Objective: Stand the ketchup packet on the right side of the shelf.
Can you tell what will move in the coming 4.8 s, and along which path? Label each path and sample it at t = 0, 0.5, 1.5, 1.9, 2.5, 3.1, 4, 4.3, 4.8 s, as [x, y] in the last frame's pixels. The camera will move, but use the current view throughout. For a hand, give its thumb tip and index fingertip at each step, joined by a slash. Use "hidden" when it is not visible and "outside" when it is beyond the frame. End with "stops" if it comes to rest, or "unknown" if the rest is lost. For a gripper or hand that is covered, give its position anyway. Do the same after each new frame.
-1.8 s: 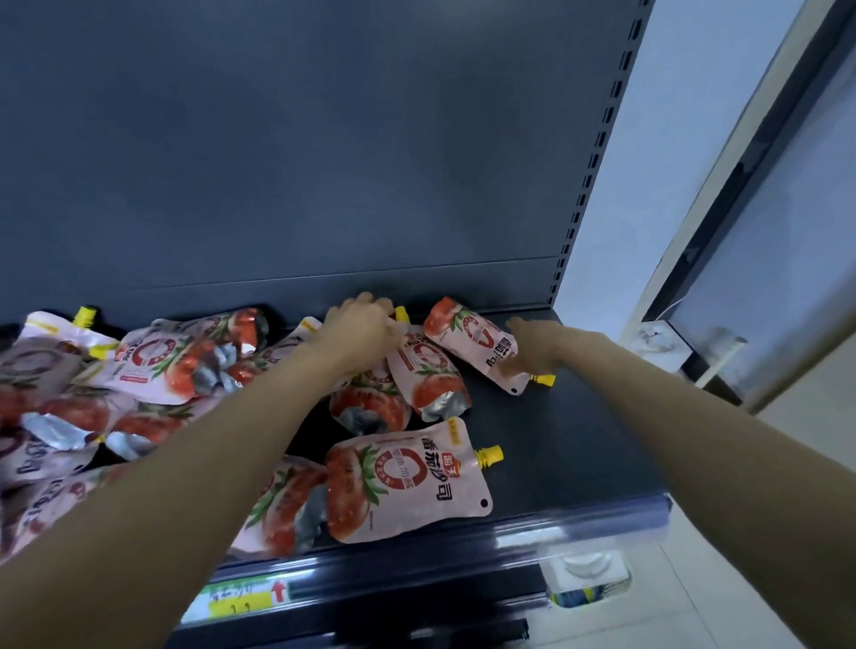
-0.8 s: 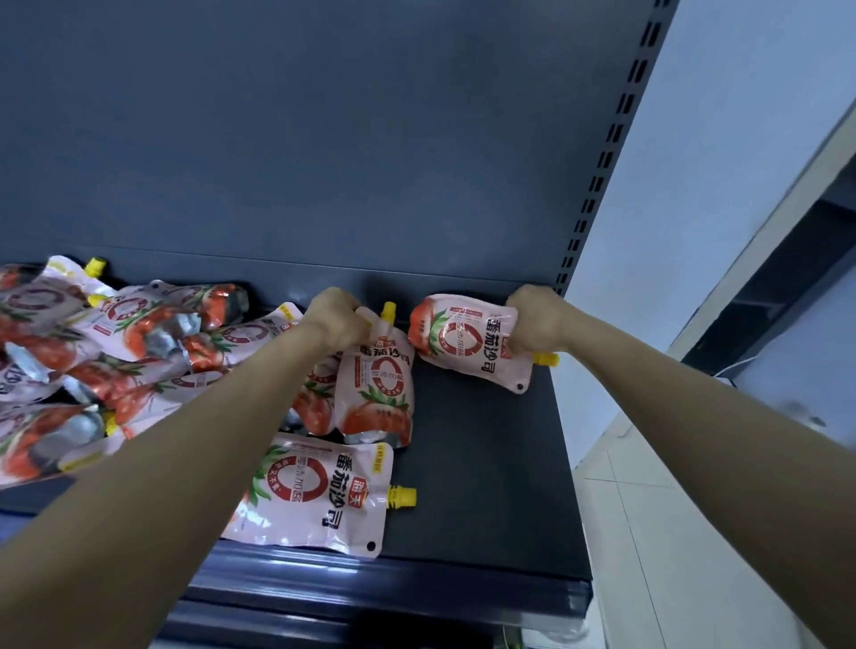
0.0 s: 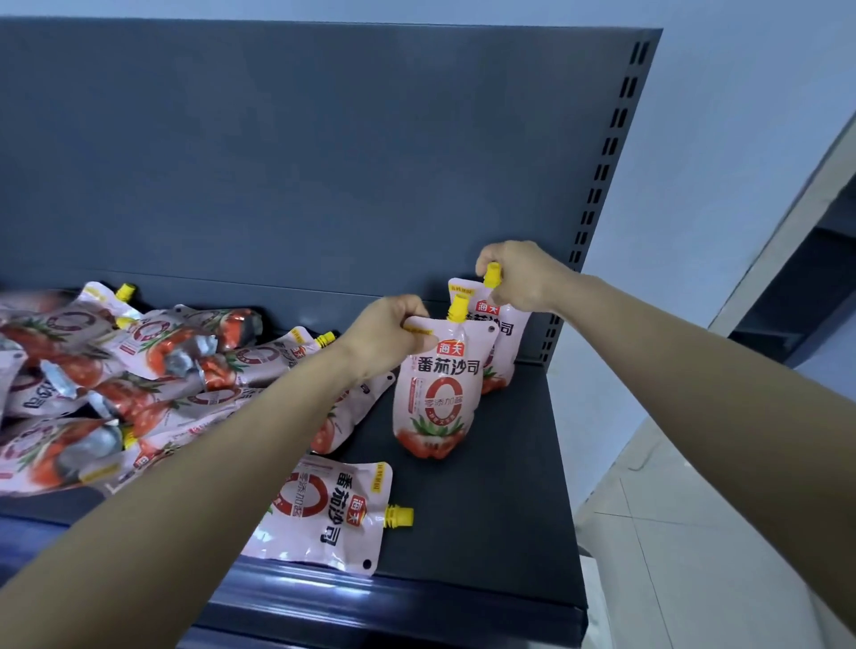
pink ketchup pouch with yellow cap: [495, 335] [488, 303] [481, 326] stops
pink ketchup pouch with yellow cap: [441, 388] [493, 389] [507, 414] [462, 407] stops
pink ketchup pouch with yellow cap: [321, 511] [321, 511] [321, 511] [321, 511] [318, 503] [305, 496] [363, 437] [413, 471] [473, 466]
pink ketchup pouch with yellow cap: [350, 408] [350, 408] [350, 408] [350, 408] [350, 408] [327, 404] [331, 407] [331, 417] [352, 472]
left hand: [433, 339]/[422, 335] [475, 346]/[461, 347] [487, 373]/[485, 359] [309, 397]/[314, 383] [277, 411]/[281, 399] [326, 371]/[330, 350] [357, 363]/[342, 359] [356, 370]/[337, 361] [359, 424]/[338, 424]
right hand: [498, 298]/[483, 279] [519, 289]/[512, 288] [523, 251]/[505, 246] [338, 370]/[332, 360] [356, 522]/[374, 460] [370, 426]/[348, 427] [378, 394]/[371, 393] [434, 419]/[433, 412] [494, 406]/[494, 384]

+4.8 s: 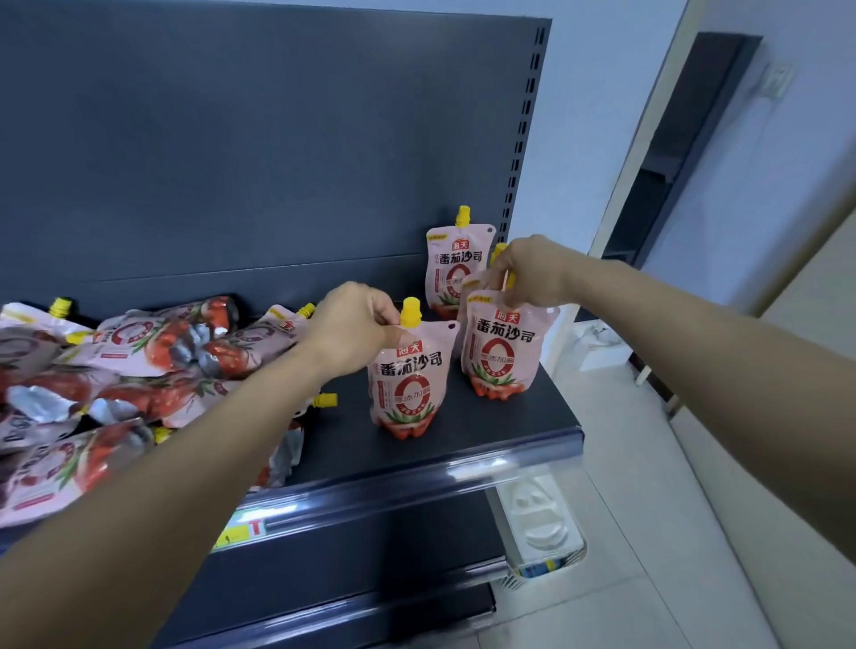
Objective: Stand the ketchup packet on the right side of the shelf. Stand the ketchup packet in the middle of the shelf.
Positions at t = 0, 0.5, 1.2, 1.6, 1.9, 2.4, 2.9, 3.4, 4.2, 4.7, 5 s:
pink ketchup pouch with yellow cap: [503, 344] [422, 343] stops
pink ketchup pouch with yellow cap: [412, 379] [519, 390] [429, 389] stops
pink ketchup pouch with yellow cap: [254, 344] [254, 344] [254, 344] [254, 344] [254, 344] [254, 344] [258, 338] [268, 328] [365, 307] [342, 284] [351, 286]
pink ketchup pouch with yellow cap: [194, 397] [194, 397] [194, 397] [194, 397] [194, 397] [194, 397] [194, 397] [194, 397] [194, 397] [236, 399] [234, 387]
left hand: [412, 338]/[402, 338] [513, 347]/[518, 348] [477, 327]/[465, 305] [273, 314]/[257, 265] [170, 323]/[161, 280] [164, 326]/[159, 310] [179, 328]/[183, 312] [215, 334]/[227, 318] [302, 394]/[328, 393] [306, 395]/[315, 392] [306, 355]/[306, 352]
right hand: [501, 303]/[494, 291] [543, 269]/[526, 251] [517, 254]/[494, 234] [390, 264]/[375, 239] [267, 278]/[263, 256] [259, 312]/[277, 298] [267, 332]/[293, 324] [304, 312]/[298, 301] [381, 261]/[382, 268] [363, 250]/[354, 252] [370, 250]/[364, 249]

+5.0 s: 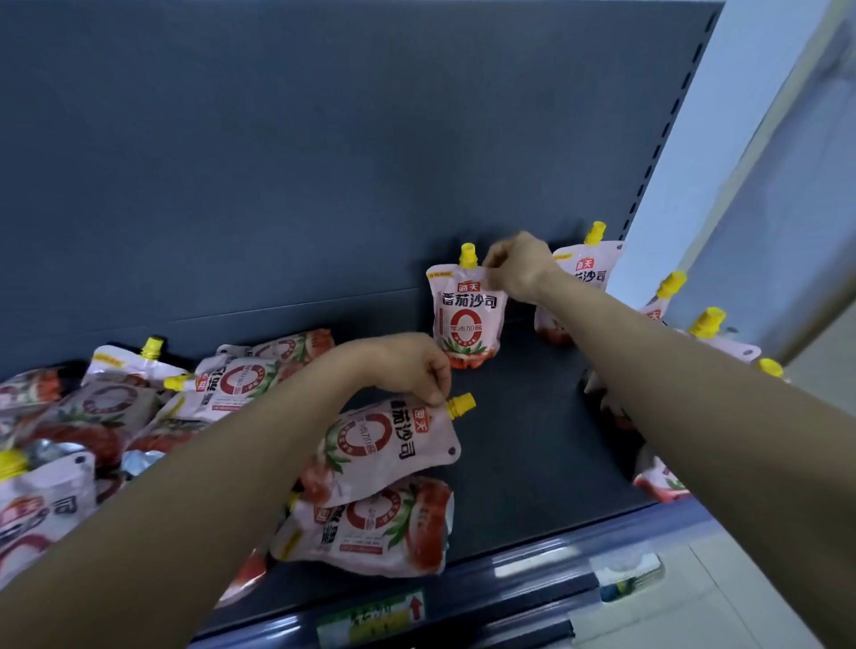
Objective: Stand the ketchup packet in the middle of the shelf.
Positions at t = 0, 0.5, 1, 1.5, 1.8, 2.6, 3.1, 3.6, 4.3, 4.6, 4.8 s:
pink ketchup pouch with yellow cap: [467, 314] [490, 305] [456, 292] stops
pink ketchup pouch with yellow cap: [381, 448] [456, 347] [486, 350] [465, 337] stops
pink ketchup pouch with yellow cap: [368, 526] [368, 526] [368, 526] [368, 526] [368, 526] [381, 511] [341, 421] [336, 400] [448, 432] [488, 397] [494, 399]
pink ketchup pouch with yellow cap: [234, 388] [234, 388] [234, 388] [234, 388] [234, 388] [234, 388] [234, 388] [262, 380] [317, 394] [338, 437] [378, 447]
left hand: [441, 402]/[446, 399] [423, 302]/[427, 305] [456, 304]/[461, 307] [361, 353]/[362, 304] [258, 473]/[261, 418] [153, 524]/[160, 475] [180, 408]/[179, 417] [229, 382]/[184, 382] [302, 374]/[291, 367] [326, 403]/[319, 397] [368, 418]/[366, 425]
right hand: [493, 275]/[483, 274] [503, 274]/[497, 274] [514, 256]/[504, 249] [401, 276]/[403, 248] [314, 457]/[327, 423] [335, 504]/[337, 457] [351, 375]/[349, 366] [347, 363]/[347, 346] [452, 394]/[474, 363] [507, 350]/[523, 344] [515, 342]/[524, 348]

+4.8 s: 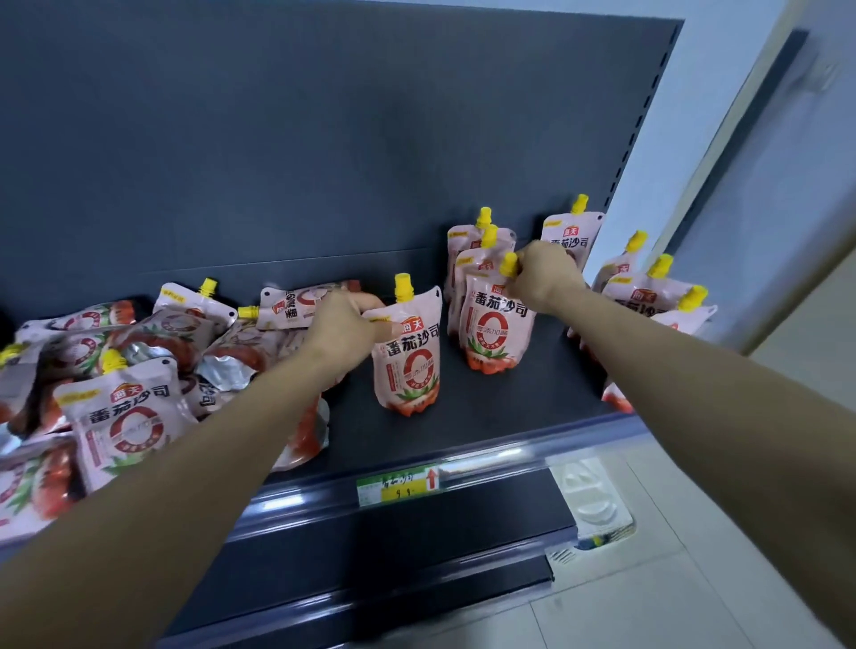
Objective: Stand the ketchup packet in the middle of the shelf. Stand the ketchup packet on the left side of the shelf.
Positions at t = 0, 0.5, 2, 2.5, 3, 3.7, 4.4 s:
pink ketchup pouch with yellow cap: [496, 324] [532, 309] hidden hidden hidden [479, 307] [479, 307]
pink ketchup pouch with yellow cap: [407, 353] [501, 356] [509, 374] stops
pink ketchup pouch with yellow cap: [297, 305] [297, 305] [297, 305] [307, 313] [319, 310] [384, 279] [386, 261]
pink ketchup pouch with yellow cap: [317, 362] [317, 362] [317, 362] [317, 362] [317, 362] [319, 364] [334, 326]
left hand: [401, 327]/[401, 329] [498, 330]/[497, 333] [169, 342]/[149, 321] [170, 317]/[174, 304] [216, 330]/[212, 320] [331, 323]/[323, 313] [330, 279]/[315, 279]
right hand: [513, 281]/[521, 285] [541, 277]/[535, 279] [271, 284]/[251, 269] [278, 325]/[250, 314] [281, 323]/[273, 307] [378, 236]/[375, 237] [399, 226]/[388, 217]

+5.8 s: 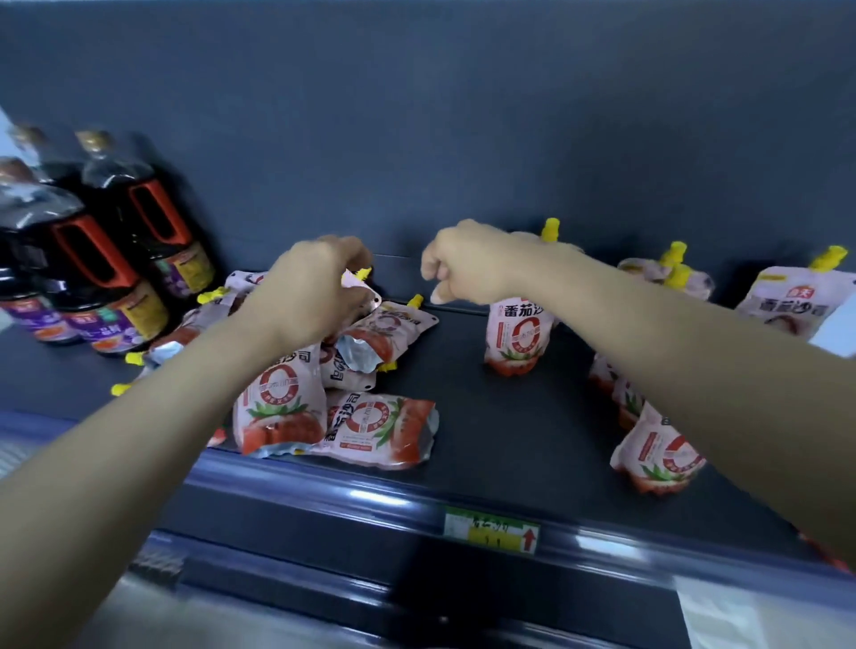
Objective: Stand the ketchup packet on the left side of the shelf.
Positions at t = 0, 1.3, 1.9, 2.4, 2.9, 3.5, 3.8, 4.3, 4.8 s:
pink ketchup pouch with yellow cap: [377, 428] [391, 435] [467, 381] [519, 368] [540, 343] stops
pink ketchup pouch with yellow cap: [281, 395] [279, 384] [339, 376] [442, 411] [522, 408] [513, 419] stops
pink ketchup pouch with yellow cap: [354, 292] [354, 292] [354, 292] [354, 292] [354, 292] [354, 292] [354, 292] [354, 292] [331, 311]
left hand: [370, 287]/[367, 263] [267, 341]/[251, 339] [338, 335]/[323, 338] [435, 366]/[421, 373] [509, 369]/[497, 378] [436, 282]/[433, 265] [331, 253]/[325, 219] [290, 234]/[298, 190] [331, 274]/[347, 260]
right hand: [435, 297]/[438, 281] [377, 441]/[382, 407] [495, 367]/[506, 354] [570, 325]/[568, 322] [590, 278]/[580, 282] [510, 211]/[514, 218] [404, 220]/[426, 207] [346, 220]/[365, 199] [384, 312]/[416, 323]

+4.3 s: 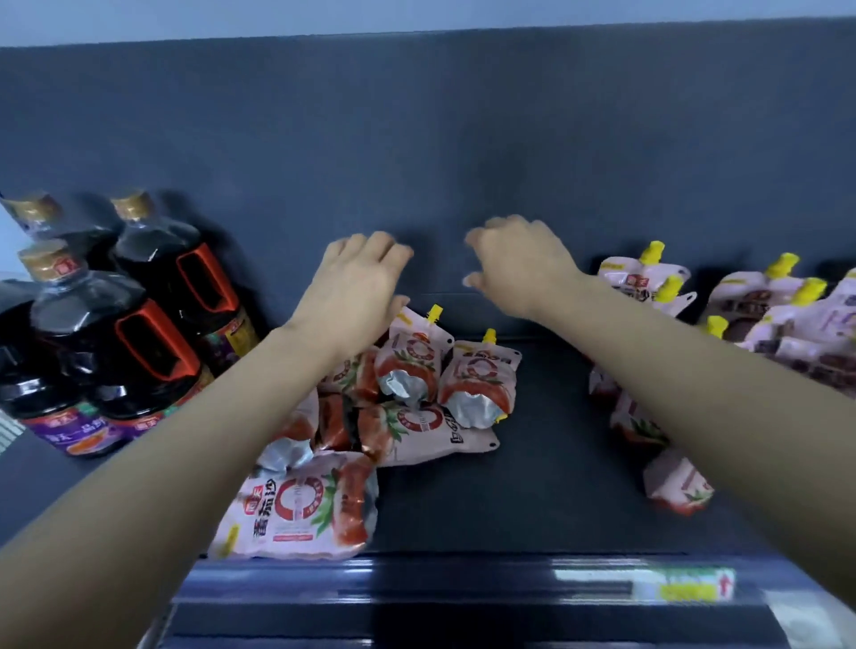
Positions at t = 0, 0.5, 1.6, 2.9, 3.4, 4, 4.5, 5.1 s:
pink ketchup pouch with yellow cap: [479, 381] [480, 386] [490, 322] [511, 290] stops
pink ketchup pouch with yellow cap: [412, 357] [412, 361] [418, 346] [520, 355] stops
pink ketchup pouch with yellow cap: [292, 431] [292, 431] [292, 431] [292, 431] [285, 425] [278, 419] [286, 410] [286, 406]
left hand: [403, 292]/[404, 242] [408, 322]/[417, 304] [411, 304]/[416, 302] [517, 311]/[514, 303] [377, 345]/[377, 331] [274, 401]/[249, 421] [303, 392]/[285, 405] [302, 393]/[298, 383]
right hand: [463, 269]/[474, 244] [473, 355]/[507, 362] [508, 277]/[506, 268] [573, 236]/[545, 236] [424, 336]/[445, 338] [406, 417]/[450, 430] [420, 425]/[473, 412] [468, 440]/[481, 420]

